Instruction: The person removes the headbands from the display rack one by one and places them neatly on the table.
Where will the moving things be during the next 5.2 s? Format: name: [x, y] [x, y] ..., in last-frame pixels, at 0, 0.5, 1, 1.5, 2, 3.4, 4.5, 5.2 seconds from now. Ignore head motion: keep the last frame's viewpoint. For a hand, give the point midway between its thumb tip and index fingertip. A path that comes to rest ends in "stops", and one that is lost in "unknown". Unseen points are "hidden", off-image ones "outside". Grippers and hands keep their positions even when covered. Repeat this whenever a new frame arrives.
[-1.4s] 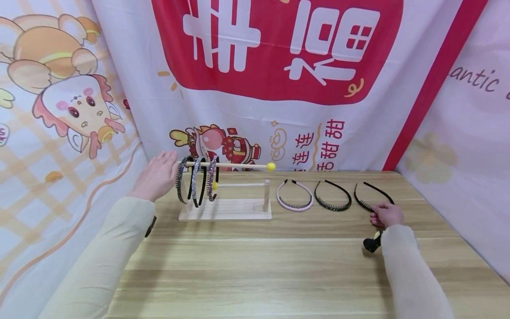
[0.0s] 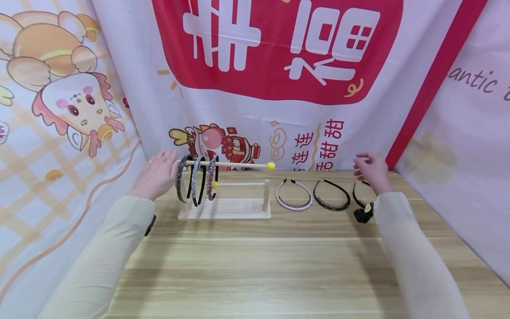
purple rhinestone headband: [212, 178] [212, 178] [212, 178] [212, 178] [212, 178] [212, 177] [216, 168] [234, 158]
right hand: [351, 156] [325, 132] [296, 120] [264, 120] [230, 133] [204, 164] [210, 151] [236, 141]

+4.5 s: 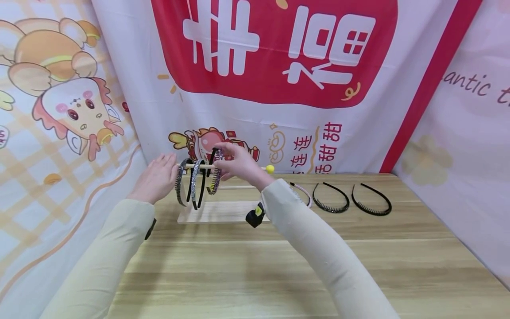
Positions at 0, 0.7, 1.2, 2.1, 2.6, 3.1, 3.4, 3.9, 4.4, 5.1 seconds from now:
purple rhinestone headband: [215, 172] [234, 161] [251, 160] [286, 163] [297, 174] [301, 192] [302, 203] [305, 213] [307, 222] [305, 239]
right hand: [210, 154] [235, 145] [257, 143] [295, 150] [305, 164] [311, 182] [310, 192] [311, 205] [315, 219] [313, 253]

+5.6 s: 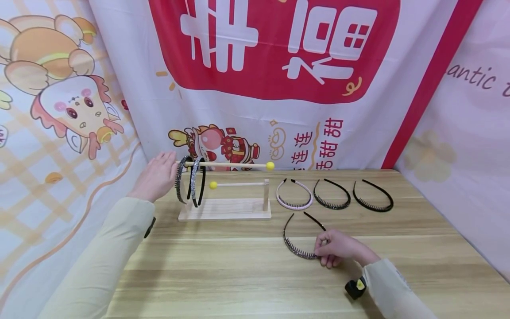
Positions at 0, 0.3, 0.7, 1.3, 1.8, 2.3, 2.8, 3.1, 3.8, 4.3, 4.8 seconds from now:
right hand: [311, 253] [312, 252] [310, 242] [298, 211] [278, 184] [255, 161] [226, 148] [210, 151] [192, 161] [188, 164] [190, 165]

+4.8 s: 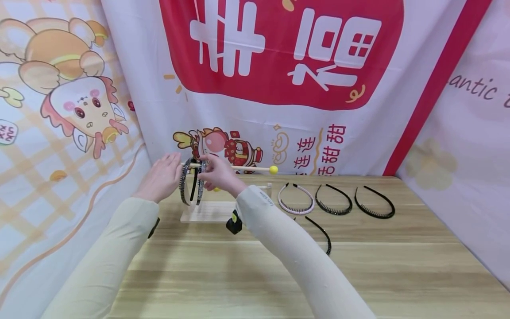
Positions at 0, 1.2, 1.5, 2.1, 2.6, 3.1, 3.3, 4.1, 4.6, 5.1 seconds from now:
silver-blue rhinestone headband: [200, 181] [222, 159] [234, 156] [252, 151] [269, 150] [287, 154] [291, 154] [322, 168] [333, 181] [341, 196]
right hand: [195, 167] [220, 148] [232, 144] [251, 141] [269, 141] [287, 144] [293, 146] [326, 159] [337, 173] [344, 188]

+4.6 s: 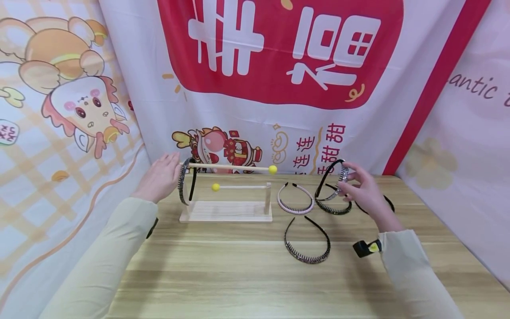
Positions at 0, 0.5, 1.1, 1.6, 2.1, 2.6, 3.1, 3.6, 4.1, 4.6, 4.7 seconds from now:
silver-blue rhinestone headband: [331, 181] [339, 195] [348, 207] [353, 224] [352, 234] [353, 239] stops
right hand: [335, 172] [343, 187] [349, 205] [358, 230] [354, 245] [346, 253] [343, 251] [344, 227] [340, 196] [316, 171] [311, 167]

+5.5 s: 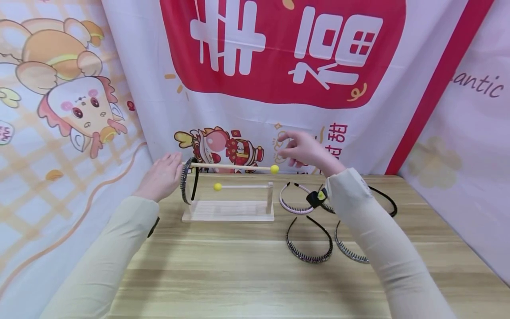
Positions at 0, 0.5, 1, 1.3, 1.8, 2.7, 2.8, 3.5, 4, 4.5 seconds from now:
dark gray rhinestone headband: [189, 181] [189, 181] [189, 181] [189, 181] [189, 181] [198, 179] [200, 177] [216, 162] [235, 154] [253, 151]
right hand: [273, 148] [244, 148] [217, 155] [202, 159] [188, 166] [189, 168] [191, 168] [214, 150] [237, 144] [258, 141]

